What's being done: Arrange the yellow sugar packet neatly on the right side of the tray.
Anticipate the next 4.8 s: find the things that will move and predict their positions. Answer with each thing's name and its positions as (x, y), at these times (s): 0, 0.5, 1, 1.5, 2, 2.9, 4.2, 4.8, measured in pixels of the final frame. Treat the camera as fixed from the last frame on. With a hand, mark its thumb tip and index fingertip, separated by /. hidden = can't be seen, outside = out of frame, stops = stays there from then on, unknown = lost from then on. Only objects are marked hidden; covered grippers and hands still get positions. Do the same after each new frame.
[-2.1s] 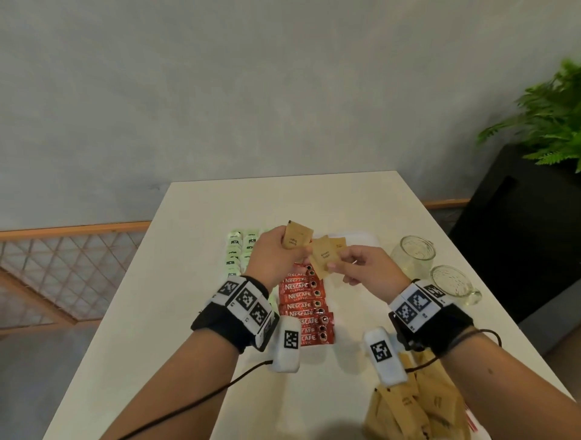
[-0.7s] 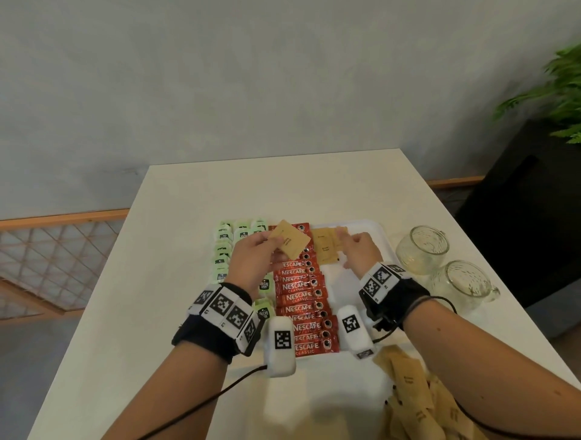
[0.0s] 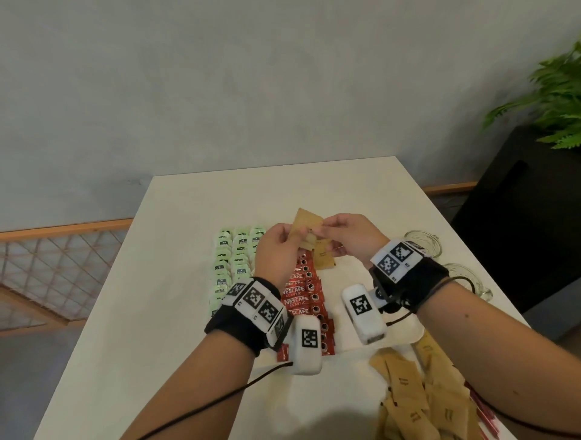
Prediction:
yellow-brown sugar packet: (307, 227) (342, 253) stops
yellow-brown sugar packet: hidden hidden hidden hidden hidden hidden (392, 392) (332, 372)
left hand: (304, 227)/(305, 235) (288, 244)/(288, 243) (288, 252)/(288, 251) (333, 283)/(333, 276) (411, 428)/(382, 390) outside/(373, 401) (378, 358)/(402, 377) (350, 371)/(352, 356)
right hand: (314, 230)/(316, 229) (351, 249)/(352, 255) (347, 248)/(351, 256) (377, 249)/(383, 255) (424, 415)/(434, 416) (448, 421)/(479, 432) (402, 395)/(401, 397) (385, 435)/(381, 371)

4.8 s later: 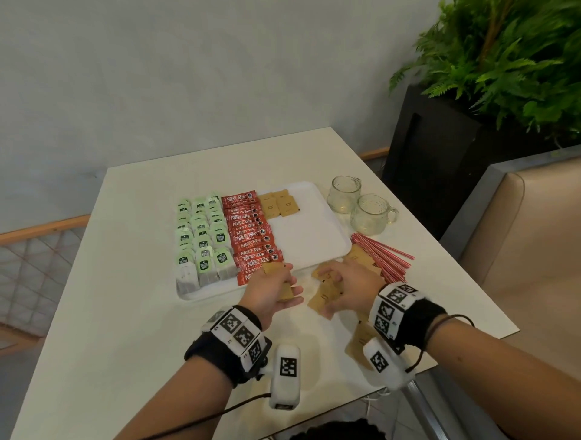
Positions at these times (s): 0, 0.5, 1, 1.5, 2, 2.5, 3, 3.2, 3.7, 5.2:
yellow-brown sugar packet: (324, 299) (326, 306) (299, 249) (280, 216) (278, 215) (273, 216) (271, 214) stops
yellow-brown sugar packet: (278, 279) (270, 266) (268, 249) (249, 217) (230, 213) (228, 214) (250, 210) (265, 216) (270, 235) (291, 211)
yellow-brown sugar packet: hidden hidden hidden hidden hidden hidden (231, 217) (240, 223) (251, 221) (244, 211)
left hand: (291, 275)/(293, 266) (288, 277)/(288, 267) (293, 260)/(287, 255) (264, 203)/(269, 210) (232, 206)/(238, 202) (228, 213)/(232, 208) (251, 216)/(255, 210) (256, 224)/(258, 220) (266, 220)/(267, 219) (243, 213)/(244, 209)
right hand: (322, 315)/(319, 278) (329, 322)/(324, 294) (305, 250)/(302, 240) (285, 218)/(286, 213) (281, 215)/(285, 221) (275, 216)/(286, 222) (258, 214)/(262, 218) (268, 221)/(277, 218) (272, 224)/(277, 225) (293, 197)/(302, 200)

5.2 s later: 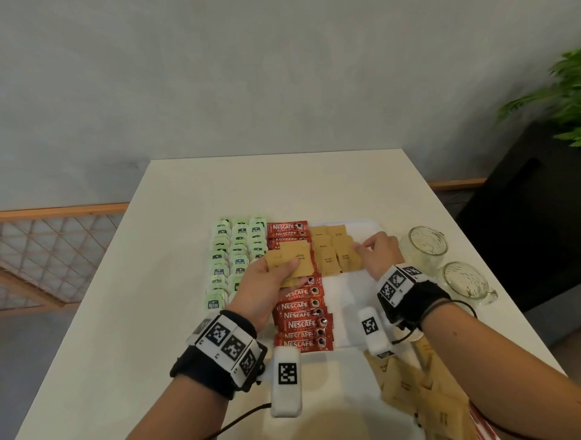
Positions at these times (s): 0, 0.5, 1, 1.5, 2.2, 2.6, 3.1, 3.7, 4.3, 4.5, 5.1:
yellow-brown sugar packet: (297, 259) (322, 266) (343, 288) (346, 254) (331, 276) stops
yellow-brown sugar packet: (275, 260) (297, 274) (317, 281) (287, 274) (281, 274) (311, 280) (334, 282) (363, 266) (353, 270) stops
left hand: (296, 263)/(298, 256) (320, 279)/(322, 271) (335, 286)/(326, 291) (298, 256)/(306, 256) (290, 249)/(292, 248) (308, 256)/(307, 254) (331, 279)/(328, 273) (303, 265)/(302, 258) (305, 265)/(306, 258) (315, 256)/(317, 251) (431, 392)/(426, 375)
right hand: (355, 241)/(364, 247) (328, 269)/(340, 274) (343, 283)/(341, 280) (356, 259)/(359, 266) (335, 276)/(346, 281) (330, 254)/(325, 281) (344, 281)/(346, 284) (368, 257)/(371, 261) (359, 266)/(365, 266) (363, 256)/(372, 253) (456, 384)/(452, 371)

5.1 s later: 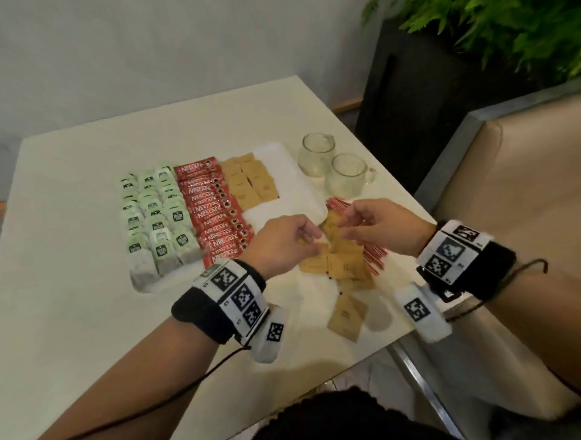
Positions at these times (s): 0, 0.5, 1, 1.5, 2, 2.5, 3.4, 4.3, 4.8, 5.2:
yellow-brown sugar packet: hidden hidden hidden hidden hidden hidden (344, 265) (274, 202) (263, 203) (254, 210)
yellow-brown sugar packet: hidden hidden hidden hidden (338, 276) (336, 265) (294, 242) (243, 208) (194, 219) (196, 215)
yellow-brown sugar packet: (314, 261) (317, 263) (310, 260) (302, 258) (309, 268) (319, 261) hidden hidden hidden hidden
left hand: (324, 245)/(320, 236) (320, 269)/(312, 243) (328, 282)/(325, 283) (287, 243)/(292, 237) (310, 279)/(306, 250) (319, 276)/(321, 269) (311, 256)/(310, 257) (265, 214)/(263, 215) (205, 203)/(209, 210) (184, 205)/(195, 204)
right hand: (341, 235)/(339, 228) (350, 333)/(335, 299) (342, 308)/(332, 268) (346, 296)/(357, 287) (353, 296)/(356, 285) (335, 266)/(333, 253) (345, 282)/(341, 253) (274, 202)/(280, 199) (270, 204)/(274, 207) (261, 212)/(269, 213)

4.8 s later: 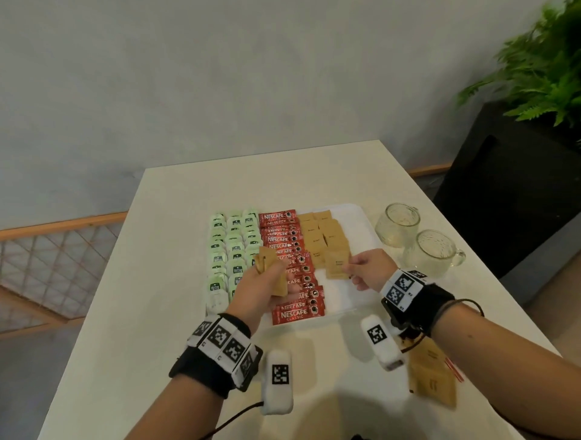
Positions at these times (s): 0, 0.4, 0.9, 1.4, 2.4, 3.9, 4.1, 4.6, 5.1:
yellow-brown sugar packet: (336, 263) (325, 268) stops
yellow-brown sugar packet: (275, 273) (276, 267) (299, 267) (332, 267) (355, 253) (344, 262) hidden hidden hidden
yellow-brown sugar packet: hidden (259, 250) (270, 255) (297, 259) (288, 260) (287, 267) (306, 265) (353, 257) (353, 272)
yellow-brown sugar packet: hidden hidden hidden hidden hidden hidden (287, 256) (284, 261) (298, 266)
left hand: (289, 260)/(289, 265) (267, 256)/(277, 257) (288, 259)/(293, 255) (315, 261)/(315, 250) (306, 252)/(307, 254) (278, 252)/(300, 258) (298, 262)/(305, 256) (283, 250)/(292, 248) (302, 271)/(302, 265)
right hand: (344, 267)/(346, 269) (333, 272)/(340, 274) (326, 254)/(333, 267) (325, 274)/(329, 269) (365, 252)/(364, 248) (333, 271)/(346, 242) (317, 262)/(324, 248) (346, 252)/(361, 264) (358, 272)/(369, 273)

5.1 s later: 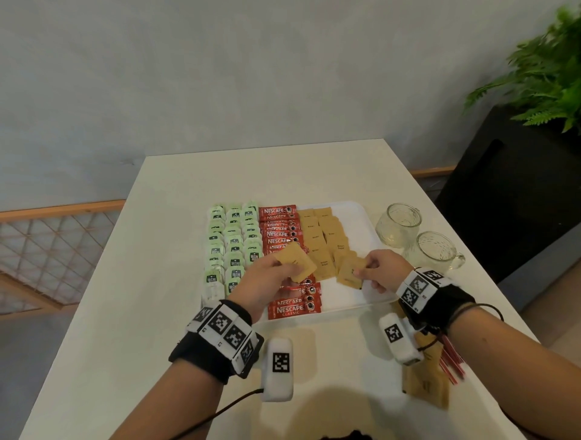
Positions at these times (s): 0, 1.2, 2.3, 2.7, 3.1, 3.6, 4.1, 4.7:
yellow-brown sugar packet: (351, 270) (349, 278) (351, 270) (361, 280) stops
yellow-brown sugar packet: (296, 261) (325, 262) (334, 275) (332, 277) stops
yellow-brown sugar packet: hidden hidden hidden hidden (424, 336) (421, 350) (395, 339) (382, 339)
yellow-brown sugar packet: (427, 386) (427, 386) (427, 386) (427, 386) (427, 386) (429, 399) (428, 408) (396, 331)
left hand: (300, 267)/(301, 261) (319, 243)/(321, 247) (324, 273)/(328, 260) (357, 283)/(361, 265) (425, 342)/(423, 321) (426, 379)/(424, 335) (388, 334)/(380, 343) (377, 317)/(379, 322)
right hand: (356, 271)/(368, 272) (327, 258)/(334, 263) (348, 279)/(360, 263) (386, 272)/(396, 259) (431, 377)/(435, 356) (421, 406)/(435, 372) (427, 409)/(432, 395) (404, 323)/(404, 326)

